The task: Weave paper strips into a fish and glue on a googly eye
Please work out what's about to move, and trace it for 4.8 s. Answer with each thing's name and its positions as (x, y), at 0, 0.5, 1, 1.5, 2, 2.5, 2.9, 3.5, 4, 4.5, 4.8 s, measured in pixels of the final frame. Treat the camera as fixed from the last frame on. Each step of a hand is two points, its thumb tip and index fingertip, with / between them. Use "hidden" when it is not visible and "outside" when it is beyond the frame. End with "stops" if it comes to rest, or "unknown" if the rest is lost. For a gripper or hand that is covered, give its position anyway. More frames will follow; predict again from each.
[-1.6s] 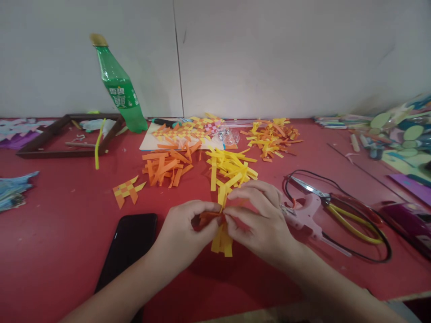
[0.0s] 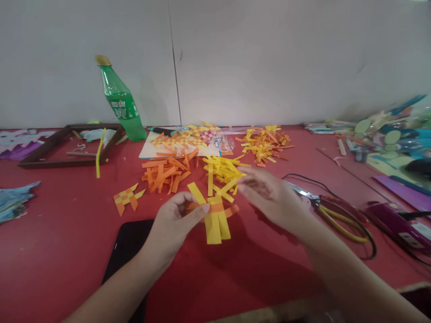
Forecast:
yellow and orange paper strip weave: (215, 214) (220, 222) (222, 224) (221, 223) (221, 226) (224, 227) (224, 227) (225, 215) (221, 208) (225, 216) (225, 224)
left hand: (209, 203)/(198, 201) (229, 237)/(219, 203) (225, 219)/(219, 216) (223, 225)/(220, 219) (219, 224)/(225, 224) (222, 228)/(230, 229) (221, 229)/(232, 231) (218, 219)/(216, 215) (219, 220)/(211, 216) (221, 231)/(218, 225) (214, 222)/(214, 224)
right hand: (240, 185)/(236, 169) (230, 216)/(230, 212) (230, 214)/(228, 213) (226, 217)/(225, 214) (224, 218)/(225, 223) (227, 220)/(229, 227) (226, 225)/(230, 229) (324, 130)/(320, 146) (226, 221)/(225, 184) (229, 219)/(226, 192) (236, 228)/(237, 194)

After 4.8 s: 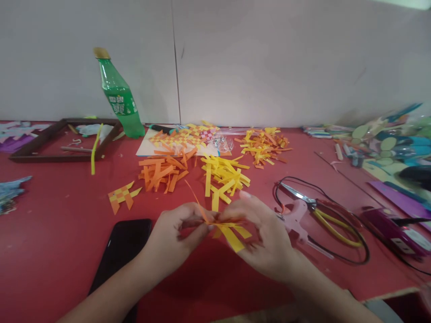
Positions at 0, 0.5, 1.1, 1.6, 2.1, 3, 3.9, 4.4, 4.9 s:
yellow and orange paper strip weave: (221, 226) (220, 219) (210, 208) (209, 209) (209, 205) (210, 213) (210, 210) (210, 214) (210, 210)
pink hot glue gun: (294, 220) (294, 220) (294, 220) (289, 224) (281, 224) (257, 223) (258, 225) (259, 226) (257, 229)
left hand: (210, 224)/(209, 226) (212, 220)/(210, 225) (206, 207)/(199, 203) (204, 203)/(199, 195) (204, 203)/(196, 195) (208, 205)/(204, 202) (204, 204)/(200, 201) (207, 207)/(200, 200) (204, 205)/(200, 197)
right hand: (231, 230)/(235, 196) (227, 224)/(240, 184) (271, 219)/(267, 198) (303, 216)/(280, 209) unknown

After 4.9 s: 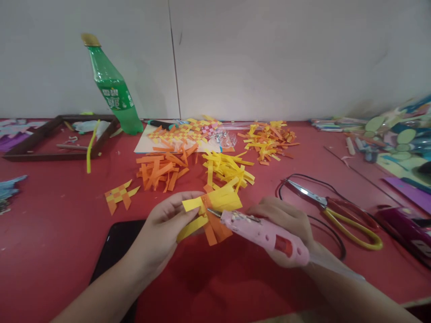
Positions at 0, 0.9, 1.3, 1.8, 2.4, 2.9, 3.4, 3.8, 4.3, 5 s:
yellow and orange paper strip weave: (212, 212) (215, 219) (214, 223) (213, 213) (214, 204) (219, 213) (222, 218) (223, 225) (220, 234) (223, 232)
pink hot glue gun: (266, 235) (271, 233) (271, 226) (281, 218) (309, 226) stops
left hand: (205, 206)/(201, 197) (209, 210)/(207, 203) (211, 213)/(208, 207) (207, 208)/(201, 203) (206, 204)/(203, 202) (216, 219)/(215, 217) (217, 222)/(216, 224) (217, 222)/(212, 230) (216, 228)/(211, 237) (215, 222)/(211, 231)
right hand: (260, 234)/(249, 218) (267, 234)/(255, 225) (265, 228)/(255, 220) (269, 217)/(260, 207) (302, 213)/(290, 197) (230, 212)/(233, 193) (233, 217)/(237, 202) (233, 221)/(239, 204) (232, 225)/(237, 207) (229, 223)/(229, 205)

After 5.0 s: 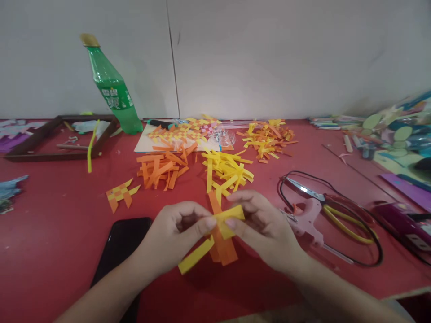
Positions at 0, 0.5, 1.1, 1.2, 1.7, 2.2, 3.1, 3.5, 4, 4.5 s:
yellow and orange paper strip weave: (223, 227) (229, 222) (215, 206) (217, 206) (219, 208) (217, 211) (217, 212) (220, 214) (217, 206) (216, 204)
left hand: (215, 218)/(211, 227) (223, 234)/(218, 209) (220, 223)/(216, 220) (220, 224)/(217, 224) (223, 224)/(212, 212) (224, 220)/(215, 203) (221, 220)/(207, 207) (224, 229)/(211, 202) (219, 219)/(217, 209) (220, 221)/(215, 225)
right hand: (228, 219)/(228, 202) (237, 208)/(241, 193) (229, 223)/(222, 220) (230, 221)/(221, 216) (230, 220)/(223, 220) (229, 230)/(222, 233) (226, 222)/(231, 215) (227, 220)/(230, 196) (231, 219)/(233, 212) (230, 221)/(223, 216)

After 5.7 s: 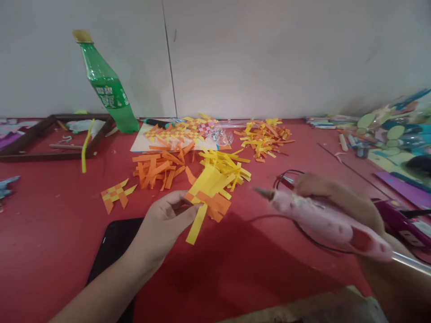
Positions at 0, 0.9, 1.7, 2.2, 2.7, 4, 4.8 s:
yellow and orange paper strip weave: (208, 195) (207, 194) (206, 192) (208, 194) (207, 194) (204, 190) (215, 204)
pink hot glue gun: (304, 213) (260, 223) (269, 224) (262, 224) (260, 224) hidden (297, 218)
left hand: (206, 203)/(203, 200) (207, 205)/(204, 198) (203, 204)/(202, 200) (206, 206)/(199, 208) (206, 204)/(199, 207) (199, 198)/(195, 197) (210, 209)/(201, 192)

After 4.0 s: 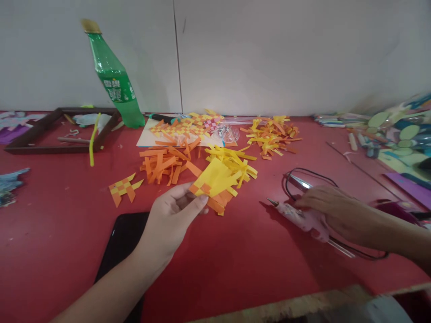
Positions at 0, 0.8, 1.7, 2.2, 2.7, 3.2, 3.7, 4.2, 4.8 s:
yellow and orange paper strip weave: (213, 187) (225, 200) (227, 205) (224, 212) (228, 209) (231, 223) (221, 209) (215, 205) (222, 219)
left hand: (209, 194)/(204, 193) (220, 206)/(209, 188) (224, 209)/(210, 192) (224, 215)/(212, 202) (230, 217)/(232, 207) (235, 228)/(228, 234) (217, 193)/(215, 201) (215, 196)/(209, 184) (220, 209)/(223, 205)

